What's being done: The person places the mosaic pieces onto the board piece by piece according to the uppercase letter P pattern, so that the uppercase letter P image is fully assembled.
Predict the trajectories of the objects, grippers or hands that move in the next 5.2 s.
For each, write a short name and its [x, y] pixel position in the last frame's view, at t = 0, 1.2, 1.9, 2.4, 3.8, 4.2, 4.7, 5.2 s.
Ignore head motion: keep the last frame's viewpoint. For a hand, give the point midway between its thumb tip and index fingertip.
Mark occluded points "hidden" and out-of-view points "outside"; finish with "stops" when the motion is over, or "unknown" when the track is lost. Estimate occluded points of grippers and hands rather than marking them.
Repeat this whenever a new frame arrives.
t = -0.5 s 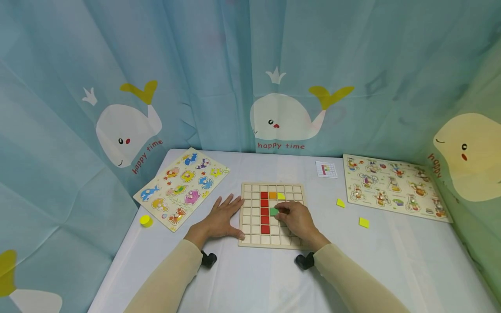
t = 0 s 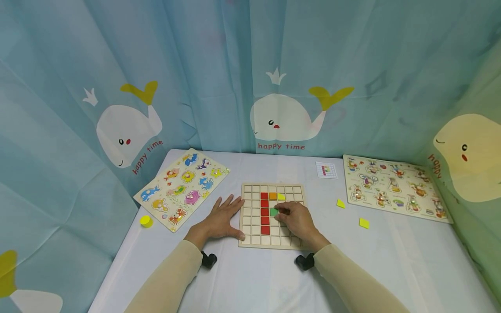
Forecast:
yellow square mosaic tile: [341, 203] [341, 203] [341, 203] [337, 204] [331, 205] [324, 206] [321, 207] [306, 206]
right hand: [285, 212] [331, 202] [368, 213] [349, 211] [339, 206] [336, 206] [329, 208] [315, 205]

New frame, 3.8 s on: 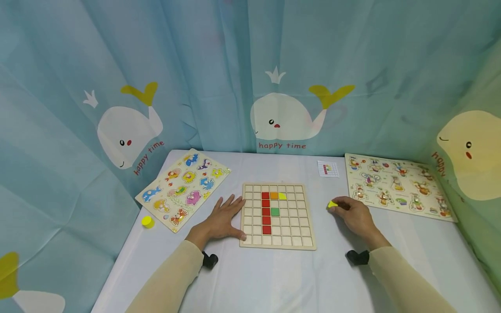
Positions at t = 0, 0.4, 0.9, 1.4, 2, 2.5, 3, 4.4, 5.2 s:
yellow square mosaic tile: [333, 204] [325, 206] [322, 206] [308, 205] [288, 208] [285, 212] stops
right hand: [341, 205] [338, 205] [331, 207] [316, 205] [296, 208] [293, 211] [292, 211] [320, 200] [376, 222]

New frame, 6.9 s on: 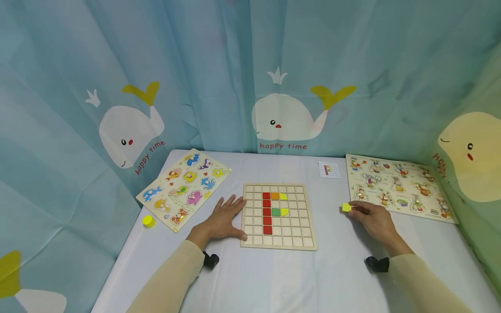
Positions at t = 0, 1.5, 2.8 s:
yellow square mosaic tile: [346, 207] [291, 198] [285, 204]
right hand: [359, 208] [304, 198] [297, 204]

